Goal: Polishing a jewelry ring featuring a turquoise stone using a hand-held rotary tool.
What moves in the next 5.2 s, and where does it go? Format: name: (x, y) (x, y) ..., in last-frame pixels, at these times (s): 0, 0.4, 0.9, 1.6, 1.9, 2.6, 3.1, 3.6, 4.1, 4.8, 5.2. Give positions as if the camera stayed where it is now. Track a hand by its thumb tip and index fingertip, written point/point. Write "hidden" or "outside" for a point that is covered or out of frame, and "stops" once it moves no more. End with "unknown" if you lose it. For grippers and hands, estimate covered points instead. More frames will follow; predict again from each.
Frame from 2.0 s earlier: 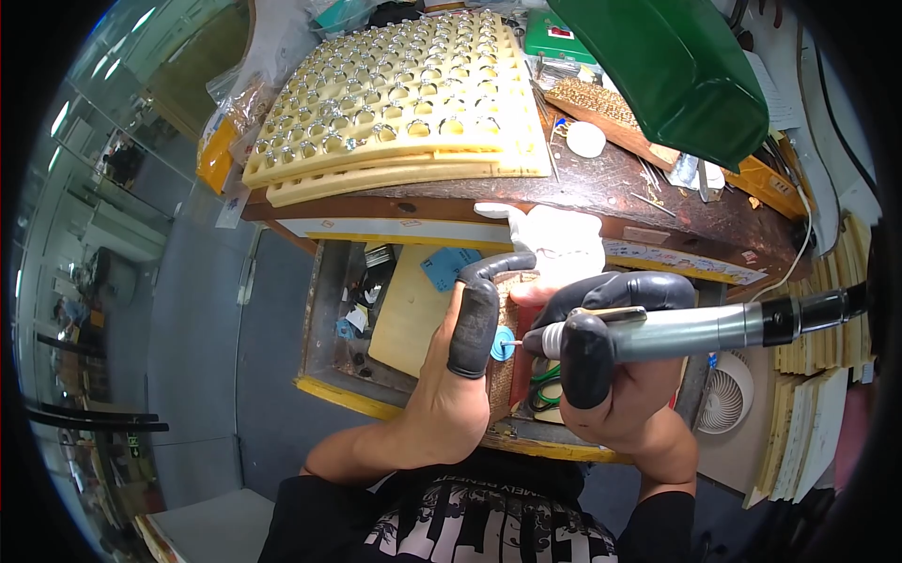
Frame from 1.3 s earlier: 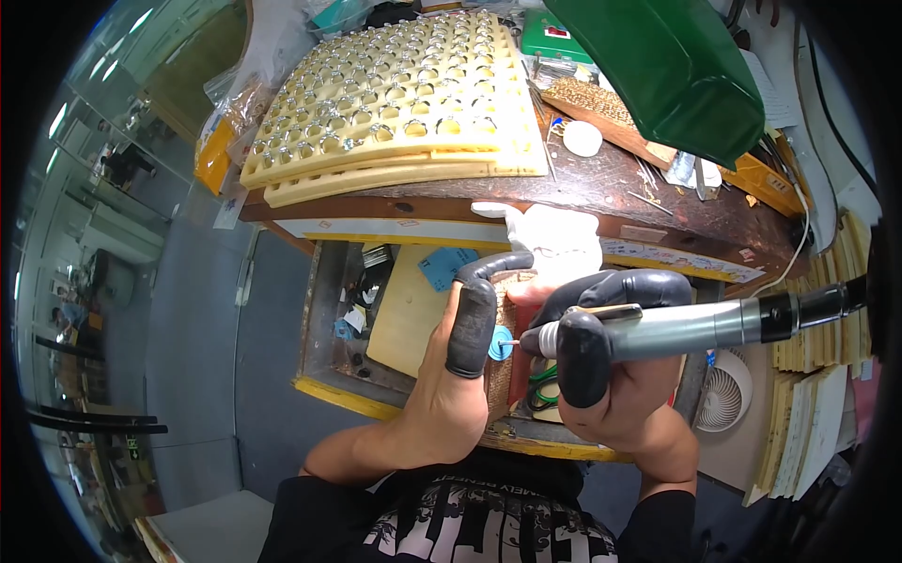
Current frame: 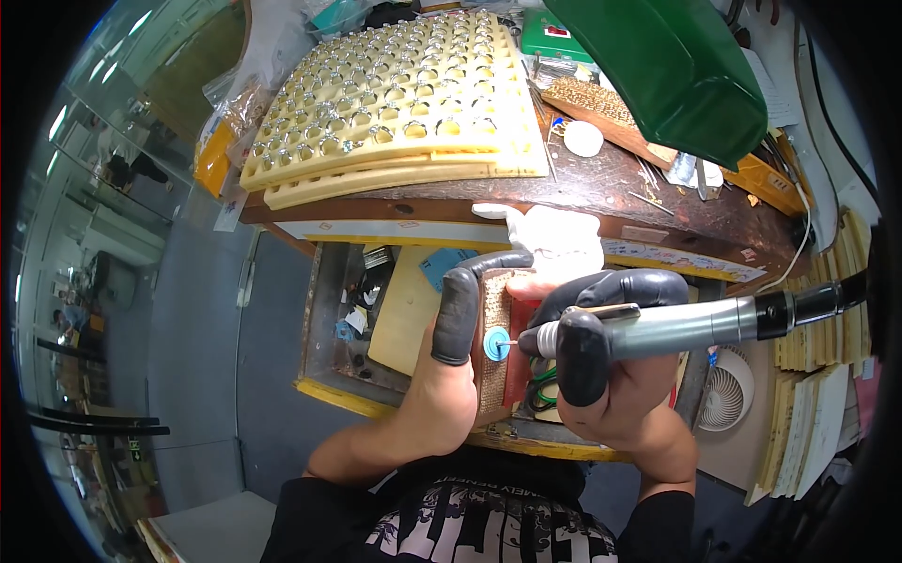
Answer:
silver rotary tool with blue polishing disc: (671, 328) (671, 326) (669, 326) (665, 325) (673, 332) (675, 352) (667, 356) (667, 366) (669, 364) (672, 359) (663, 361)
left hand: (446, 273)/(533, 262) (451, 280)/(532, 263) (451, 284)/(528, 263) (439, 280)/(525, 262) (428, 267)/(522, 255) (412, 255)/(516, 261) (433, 266)/(522, 257) (444, 269)/(533, 265) (450, 273)/(536, 266) (425, 264)/(522, 257) (423, 265)/(520, 255)
right hand: (544, 338)/(550, 311) (528, 343)/(531, 306) (553, 329)/(563, 304) (520, 341)/(533, 301) (534, 341)/(546, 316) (540, 361)/(567, 337) (540, 352)/(582, 320) (538, 369)/(568, 333) (541, 367)/(571, 330) (544, 362)/(577, 327) (535, 360)/(573, 327)

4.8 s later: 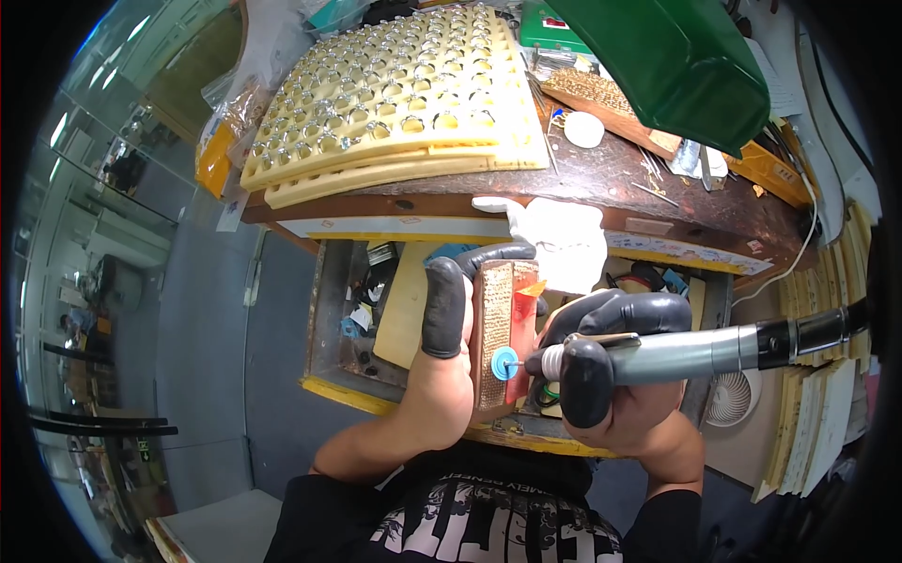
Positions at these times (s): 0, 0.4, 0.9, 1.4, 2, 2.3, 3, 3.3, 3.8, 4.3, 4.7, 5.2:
silver rotary tool with blue polishing disc: (676, 355) (667, 356) (665, 366) (663, 372) (667, 362) (664, 368) (664, 373) (664, 377) (659, 371) (670, 393) (676, 394) (672, 401)
left hand: (423, 260)/(523, 251) (421, 261)/(522, 249) (428, 266)/(532, 253) (428, 268)/(527, 256) (419, 261)/(526, 255) (419, 260)/(519, 254) (425, 269)/(522, 258) (428, 271)/(522, 256) (426, 269)/(522, 256) (412, 260)/(529, 285) (405, 253)/(523, 268) (394, 253)/(523, 269)
right hand: (546, 358)/(579, 322) (536, 356)/(574, 322) (532, 363)/(569, 327) (530, 365)/(557, 339) (535, 363)/(565, 330) (534, 372)/(569, 337) (532, 373)/(559, 339) (532, 380)/(564, 339) (522, 378)/(557, 339) (544, 393)/(574, 360) (531, 403)/(546, 391) (541, 405)/(570, 371)

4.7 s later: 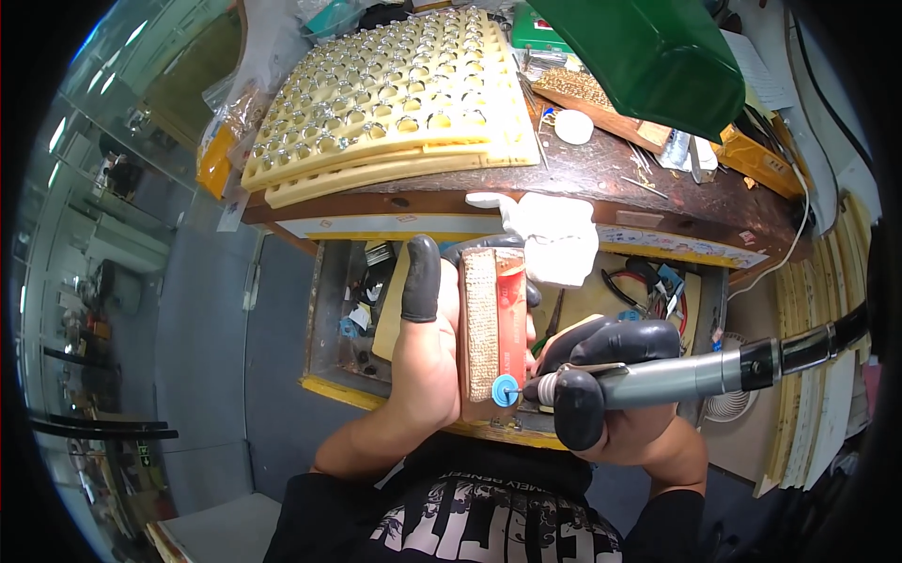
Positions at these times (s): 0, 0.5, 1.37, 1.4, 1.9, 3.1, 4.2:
silver rotary tool with blue polishing disc: (668, 380) (664, 387) (648, 378) stops
left hand: (400, 247)/(515, 261) (389, 247)/(516, 263) (411, 255)/(520, 268) (412, 255)/(520, 271) (418, 256)/(525, 288) (416, 253)/(525, 281) (413, 254)/(526, 292)
right hand: (524, 391)/(538, 379) (535, 393)/(561, 358) (526, 380)/(553, 345) (525, 385)/(551, 350) (527, 386)/(550, 355) (520, 389)/(541, 360) (525, 383)/(555, 349)

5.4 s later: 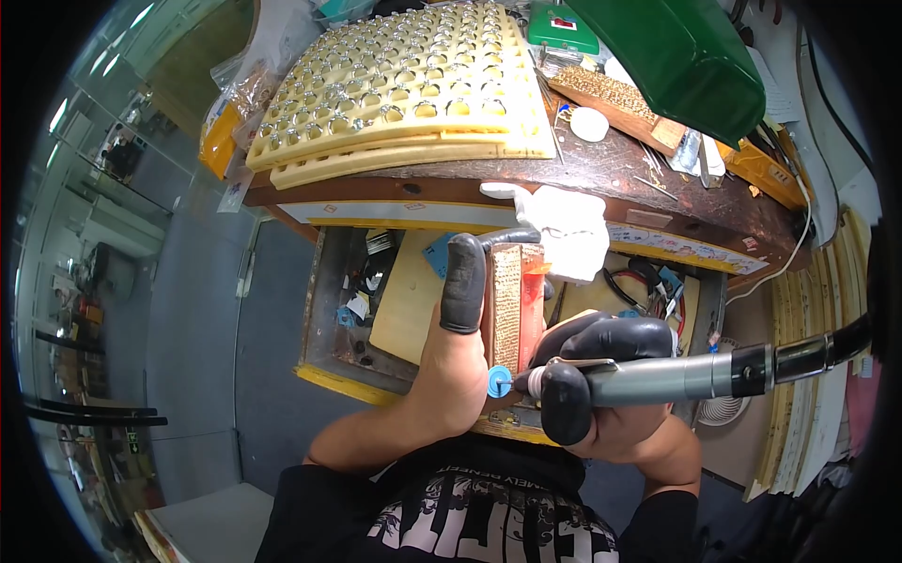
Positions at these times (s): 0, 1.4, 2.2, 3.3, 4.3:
silver rotary tool with blue polishing disc: (658, 379) (654, 374) (658, 375) (655, 383) (683, 425)
left hand: (430, 248)/(538, 271) (424, 247)/(533, 268) (422, 241)/(537, 279) (434, 240)/(538, 283) (412, 233)/(517, 247)
right hand: (533, 375)/(564, 345) (530, 373)/(565, 338) (528, 383)/(555, 352) (529, 386)/(555, 357) (623, 426)/(637, 407)

